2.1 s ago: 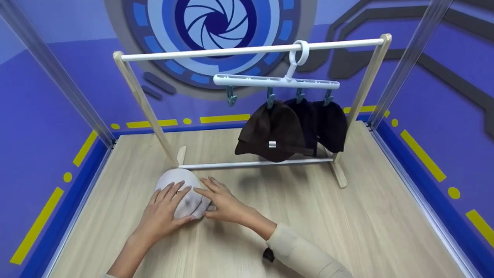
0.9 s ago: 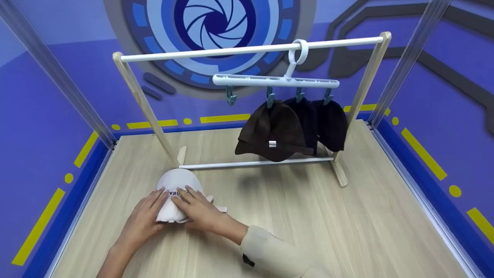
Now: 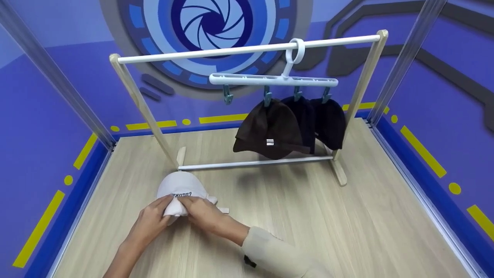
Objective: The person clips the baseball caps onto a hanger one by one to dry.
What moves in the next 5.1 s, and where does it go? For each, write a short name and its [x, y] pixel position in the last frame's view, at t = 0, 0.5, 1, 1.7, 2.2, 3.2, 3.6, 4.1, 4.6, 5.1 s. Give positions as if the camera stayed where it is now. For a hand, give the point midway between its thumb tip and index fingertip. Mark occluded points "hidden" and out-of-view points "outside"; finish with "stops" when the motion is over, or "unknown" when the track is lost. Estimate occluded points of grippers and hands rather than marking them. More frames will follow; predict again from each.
white baseball cap: [181, 194] [182, 191] [185, 192] [194, 188] [202, 183] [218, 178] [223, 176] [231, 167] [238, 161] [242, 156]
left hand: [175, 205] [177, 201] [181, 194] [189, 183] [196, 176] [211, 170] [214, 163] [223, 153] [231, 145] [235, 139]
right hand: [187, 207] [187, 198] [195, 190] [205, 181] [213, 174] [229, 164] [234, 161] [242, 155] [247, 151] [248, 142]

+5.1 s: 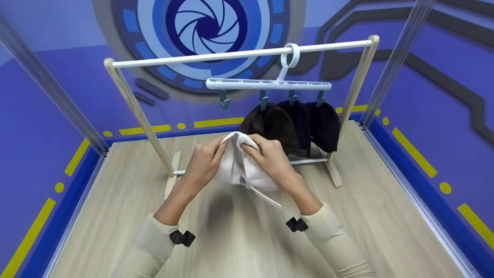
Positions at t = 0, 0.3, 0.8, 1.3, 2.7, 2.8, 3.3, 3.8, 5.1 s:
white baseball cap: [239, 160] [242, 158] [242, 154] [244, 148] [235, 147] [234, 148] [234, 151] [233, 154] [238, 153]
left hand: [232, 143] [236, 140] [236, 133] [239, 126] [229, 100] [231, 100] [231, 103] [229, 106] [235, 112]
right hand: [245, 146] [249, 142] [251, 137] [255, 129] [250, 131] [249, 132] [247, 135] [246, 138] [244, 134]

